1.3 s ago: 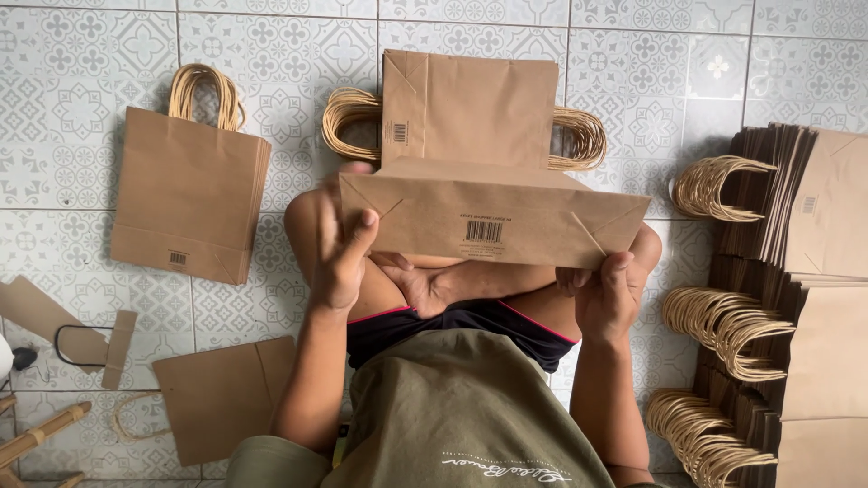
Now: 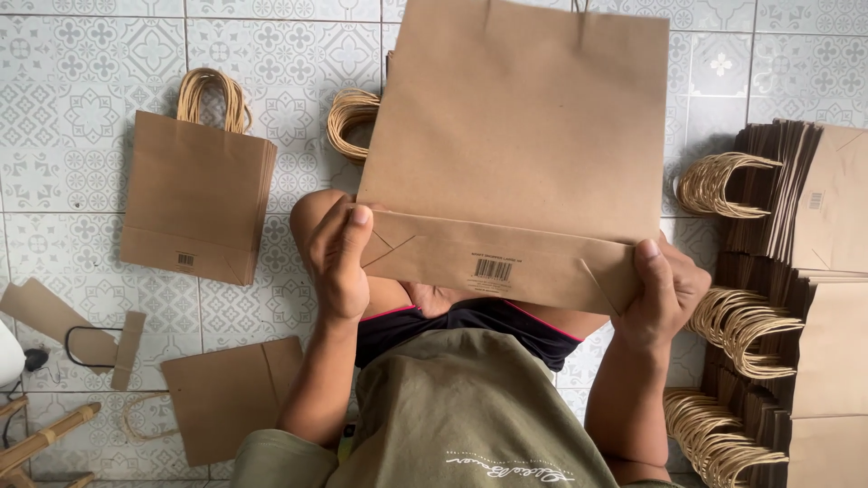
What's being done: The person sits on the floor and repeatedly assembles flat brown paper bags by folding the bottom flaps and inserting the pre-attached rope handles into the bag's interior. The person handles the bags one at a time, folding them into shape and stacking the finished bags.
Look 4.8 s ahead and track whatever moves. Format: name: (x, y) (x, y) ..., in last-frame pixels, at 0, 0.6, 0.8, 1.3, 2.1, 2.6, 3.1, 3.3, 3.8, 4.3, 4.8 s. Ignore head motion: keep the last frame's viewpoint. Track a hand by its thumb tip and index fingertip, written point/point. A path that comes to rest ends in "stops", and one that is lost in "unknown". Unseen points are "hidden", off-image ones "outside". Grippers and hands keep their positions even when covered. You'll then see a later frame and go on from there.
brown paper bag with rope handles: (515, 142) (490, 185) (493, 203) (502, 225) (532, 255) (511, 237) (515, 248) (509, 257) (514, 252) (519, 231) (482, 202)
left hand: (362, 212)/(388, 220) (385, 218)/(354, 223) (393, 243)/(362, 235) (401, 216)/(370, 166) (448, 251)/(433, 237) (435, 252)/(438, 256) (386, 237)/(408, 228) (374, 228)/(402, 220) (391, 190)/(414, 192) (365, 191)/(418, 210) (380, 225)/(366, 192)
right hand: (650, 248)/(634, 290) (620, 229)/(635, 180) (627, 206)/(595, 177) (574, 233)/(576, 204) (568, 259)/(584, 248) (588, 274)/(584, 270) (645, 269)/(615, 256) (654, 265)/(615, 255) (616, 258)/(605, 216) (633, 226)/(633, 216) (604, 223)/(600, 214)

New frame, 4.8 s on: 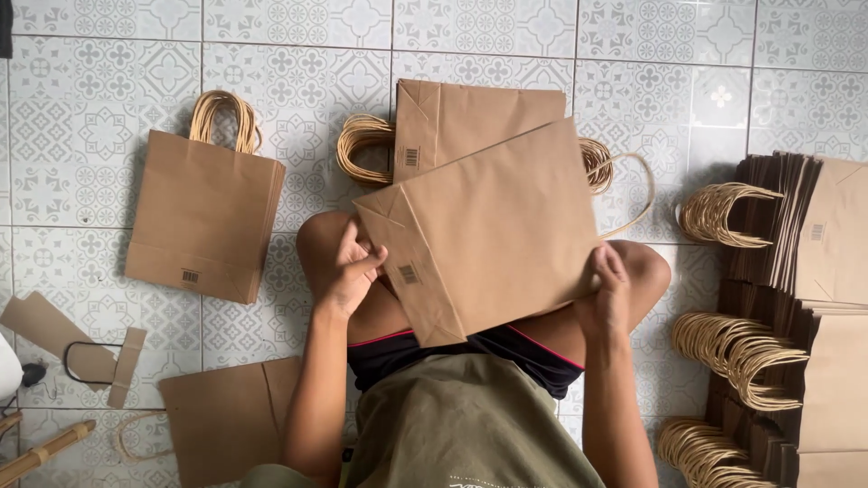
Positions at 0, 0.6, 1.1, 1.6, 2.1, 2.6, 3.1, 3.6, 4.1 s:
brown paper bag with rope handles: (486, 228) (452, 219) (478, 169) (489, 143) (501, 139) (499, 143) (504, 140) (529, 133) (529, 133)
left hand: (385, 248)/(372, 216) (372, 214)/(360, 195) (408, 146)/(390, 125) (433, 132)/(409, 110) (457, 115)/(423, 100) (454, 142)/(420, 110) (435, 143)/(417, 122) (281, 263)/(281, 257) (283, 290)/(280, 294)
right hand: (603, 249)/(599, 241) (640, 206)/(625, 216) (643, 146)/(642, 166) (631, 123)/(639, 118) (587, 130)/(599, 128) (568, 130)/(590, 128) (572, 132)/(590, 120) (382, 200)/(379, 200) (310, 176)/(315, 154)

